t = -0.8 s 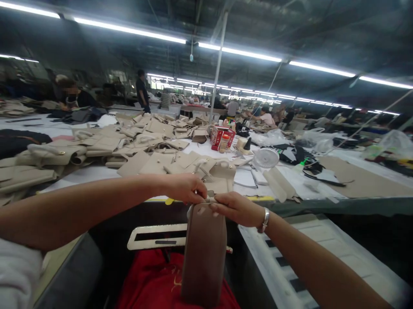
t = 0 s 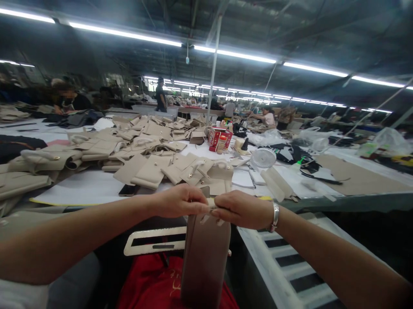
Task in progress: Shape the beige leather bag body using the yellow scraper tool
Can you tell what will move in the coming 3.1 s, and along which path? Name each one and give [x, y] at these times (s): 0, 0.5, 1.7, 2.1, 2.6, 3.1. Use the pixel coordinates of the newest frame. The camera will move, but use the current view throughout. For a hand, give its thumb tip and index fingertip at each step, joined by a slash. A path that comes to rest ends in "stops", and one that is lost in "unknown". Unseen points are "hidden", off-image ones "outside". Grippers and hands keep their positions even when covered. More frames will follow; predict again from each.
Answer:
beige leather panel with metal studs: [206, 257] [206, 257] [202, 243] [202, 242] [197, 241] [198, 238]
left hand: [209, 209]/[203, 213] [207, 204]/[203, 209] [202, 202]/[190, 210] [198, 228]/[189, 227] [193, 230]/[186, 236] [194, 252]/[194, 259]
right hand: [213, 213]/[223, 215] [210, 216]/[217, 220] [208, 216]/[213, 233] [209, 216]/[214, 230] [199, 241]/[207, 249] [198, 265]/[200, 269]

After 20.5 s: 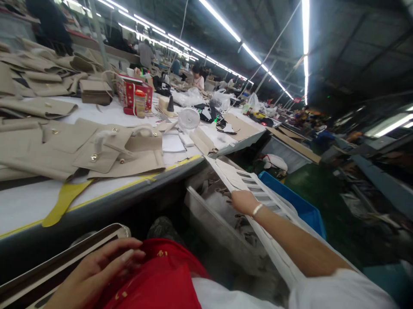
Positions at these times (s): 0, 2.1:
white slatted plastic tray: [265, 206] [249, 208]
left hand: [131, 252]/[137, 242] [189, 191]/[179, 188]
right hand: [236, 207]/[236, 205] [313, 253]/[314, 263]

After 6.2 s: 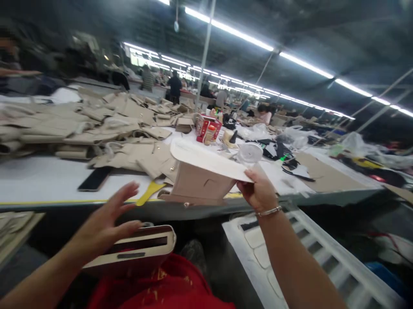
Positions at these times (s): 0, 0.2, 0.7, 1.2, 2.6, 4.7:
beige leather bag body with slotted panel: [132, 251] [132, 251] [132, 251] [129, 257] [132, 252] [144, 256]
beige bag insert with white base: [205, 174] [161, 191] [105, 218] [125, 228] [124, 243] [134, 238]
left hand: [147, 211]/[141, 184] [135, 203]/[142, 188] [72, 236]/[90, 220] [79, 236]/[92, 219] [121, 286]/[129, 253] [114, 254]/[121, 226]
right hand: [244, 170]/[246, 171] [201, 178]/[196, 181] [140, 229]/[144, 189] [157, 233]/[153, 203] [156, 216]/[160, 208] unknown

